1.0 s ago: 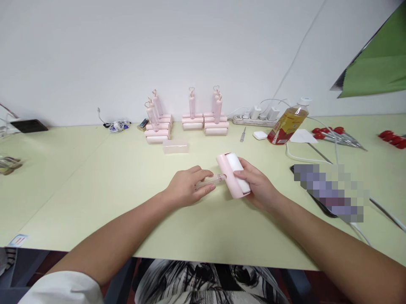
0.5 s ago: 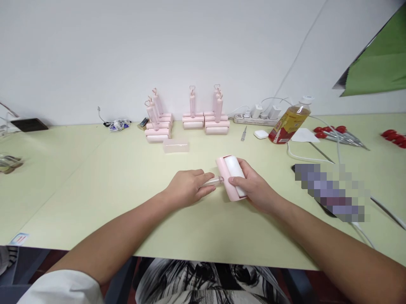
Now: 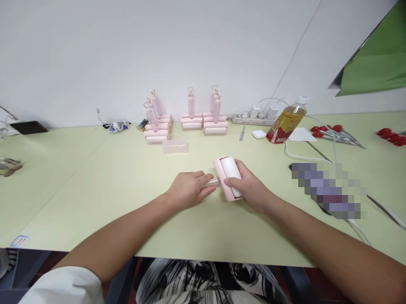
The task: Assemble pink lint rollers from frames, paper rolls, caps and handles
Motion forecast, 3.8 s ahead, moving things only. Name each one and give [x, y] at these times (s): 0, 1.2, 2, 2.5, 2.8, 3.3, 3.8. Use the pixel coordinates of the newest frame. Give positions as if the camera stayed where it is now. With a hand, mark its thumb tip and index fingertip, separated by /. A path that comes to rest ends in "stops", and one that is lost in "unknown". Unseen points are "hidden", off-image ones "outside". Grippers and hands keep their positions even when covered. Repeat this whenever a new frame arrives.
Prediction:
pink lint roller with heart-loop handle: [224, 179] [213, 178] [215, 175] [215, 174] [216, 174] [217, 171] [226, 162]
translucent roller cover: [175, 147] [182, 150] [203, 156] [203, 155] [205, 156] [212, 160] hidden
left hand: [215, 187]/[212, 178] [177, 156]/[174, 146] [195, 161]/[196, 156] [196, 163]/[197, 158] [197, 164]/[199, 157] [207, 172]/[208, 160] [222, 165]/[224, 159]
right hand: [224, 177]/[223, 162] [215, 188]/[224, 195] [216, 186]/[226, 192] [217, 183]/[225, 192] [216, 183]/[226, 191] [218, 178]/[223, 187] [225, 169]/[219, 181]

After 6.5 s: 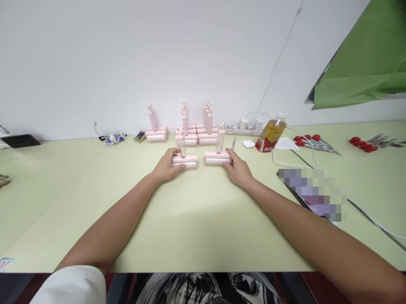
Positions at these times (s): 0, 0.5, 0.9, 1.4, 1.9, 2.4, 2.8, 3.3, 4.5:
pink lint roller frame: [185, 159] [195, 165] [211, 159] [203, 166] [194, 187] [198, 196] [197, 191] [199, 195] [199, 195]
translucent roller cover: [185, 165] [191, 171] [174, 158] [188, 154] [181, 158] stops
white paper roll: hidden hidden [204, 161] [198, 169] [192, 175] [198, 183] [184, 170] [193, 173] [196, 171]
clear pink handle tube: [183, 147] [214, 156] [234, 159] [224, 167] [210, 204] [206, 218] [204, 211] [206, 218] [206, 218]
pink heart-loop handle cap: hidden [228, 145] [258, 159] [244, 166] [223, 223] [214, 243] [211, 234] [213, 241] [213, 241]
left hand: [184, 165]/[181, 154] [191, 172]/[184, 145] [182, 157]/[177, 142] [189, 162]/[195, 146] [201, 182]/[201, 175] [204, 192]/[205, 189] [188, 176]/[189, 165] [190, 179]/[183, 167] [188, 172]/[178, 167]
right hand: [224, 162]/[225, 149] [211, 168]/[212, 158] [223, 159]/[218, 160] [213, 167]/[211, 166] [210, 170]/[206, 167] [208, 186]/[210, 178] [207, 179]/[208, 175] [206, 173]/[203, 168] [208, 171]/[205, 168]

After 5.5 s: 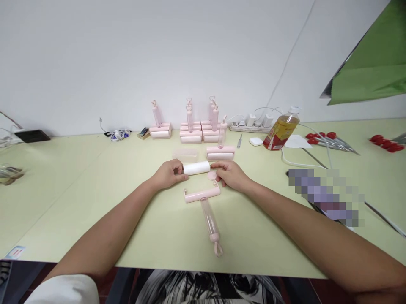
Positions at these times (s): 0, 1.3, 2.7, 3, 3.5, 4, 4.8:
pink lint roller frame: [202, 194] [202, 194] [203, 191] [202, 201] [204, 206] [204, 202] [189, 176]
white paper roll: [197, 168] [163, 148] stops
round pink end cap: [212, 175] [192, 169] stops
clear pink handle tube: [209, 218] [209, 218] [218, 192] [217, 200] [216, 201] [218, 201] [215, 193]
left hand: [188, 177]/[178, 174] [187, 170]/[189, 170] [203, 178]/[201, 179] [206, 193]/[209, 197] [210, 205]/[214, 201] [210, 200]/[216, 198] [186, 178]/[190, 177]
right hand: [217, 175]/[209, 167] [218, 179]/[209, 169] [214, 199]/[215, 197] [212, 208]/[208, 203] [212, 214]/[209, 211] [213, 211]/[211, 211] [214, 201]/[222, 203]

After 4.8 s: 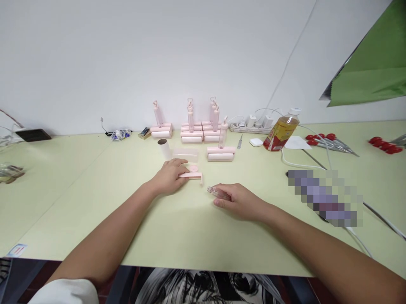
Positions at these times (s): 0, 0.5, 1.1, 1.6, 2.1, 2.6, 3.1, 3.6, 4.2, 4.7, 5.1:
pink lint roller frame: [190, 176] [192, 171] [192, 167] [191, 167] [190, 166] [188, 165] stops
clear pink handle tube: [216, 193] [216, 196] [217, 196] [215, 197] [217, 197] [216, 198] [216, 197] [213, 193] [206, 188] stops
left hand: [187, 178]/[191, 177] [187, 172]/[192, 174] [190, 171]/[193, 164] [193, 175]/[191, 166] [190, 178]/[189, 163] [183, 172]/[185, 164] [184, 168]/[185, 160] [193, 173]/[196, 163] [205, 191]/[203, 185] [214, 196]/[207, 192] [216, 194]/[213, 183]
right hand: [215, 201]/[223, 203] [215, 204]/[214, 203] [215, 204]/[213, 202] [214, 206]/[210, 199] [215, 205]/[214, 203] [215, 206]/[215, 204] [216, 205]/[217, 204] [216, 202]/[212, 197] [217, 183]/[225, 196] [214, 190]/[221, 200] [217, 189]/[222, 198]

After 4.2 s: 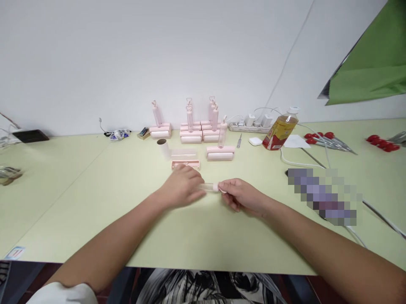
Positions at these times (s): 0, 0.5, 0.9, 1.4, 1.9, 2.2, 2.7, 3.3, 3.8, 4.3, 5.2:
clear pink handle tube: [206, 187] [206, 191] [206, 188] [201, 188] [200, 184] [196, 180] [204, 188] [169, 170] [161, 159] stops
translucent roller cover: [220, 156] [220, 156] [220, 156] [220, 156] [220, 156] [220, 156] [220, 156] [220, 156] [220, 156] [220, 156] [232, 161]
left hand: [205, 191]/[203, 185] [214, 196]/[207, 192] [216, 194]/[213, 183] [202, 192]/[210, 187] [202, 186]/[199, 170] [204, 189]/[204, 171] [208, 201]/[208, 196] [172, 178]/[168, 178] [169, 162]/[164, 161] [174, 153]/[169, 146] [216, 150]/[214, 149]
right hand: [217, 183]/[225, 196] [214, 189]/[221, 200] [217, 189]/[222, 198] [215, 189]/[224, 192] [215, 188]/[218, 192] [213, 191]/[217, 193] [217, 196]/[210, 188] [217, 199]/[210, 192] [217, 199]/[210, 195] [216, 198]/[210, 194] [230, 161]/[230, 151]

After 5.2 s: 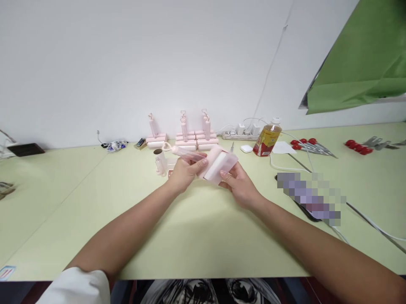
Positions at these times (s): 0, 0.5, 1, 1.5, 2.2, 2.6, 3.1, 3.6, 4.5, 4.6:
pink lint roller with heart-loop handle: [209, 160] [170, 152] [169, 156] [207, 174] [210, 205] [205, 204] stops
translucent roller cover: [224, 168] [206, 172] [206, 166] stops
white paper roll: [215, 165] [181, 152] [180, 158] [217, 174] [210, 192] [209, 189] [220, 176] [210, 182] [207, 185] [208, 184]
left hand: [207, 158]/[207, 158] [169, 146]/[171, 150] [169, 151]/[172, 154] [206, 179]/[203, 171] [205, 193]/[198, 187] [203, 188]/[193, 185] [202, 189]/[198, 189] [200, 183]/[196, 176] [199, 181]/[193, 178] [200, 181]/[192, 178]
right hand: [221, 169]/[222, 158] [213, 176]/[204, 164] [211, 170]/[205, 161] [212, 170]/[209, 169] [210, 199]/[205, 194] [206, 193]/[201, 189] [220, 185]/[219, 171] [219, 182]/[214, 175] [220, 183]/[215, 179] [221, 183]/[215, 179]

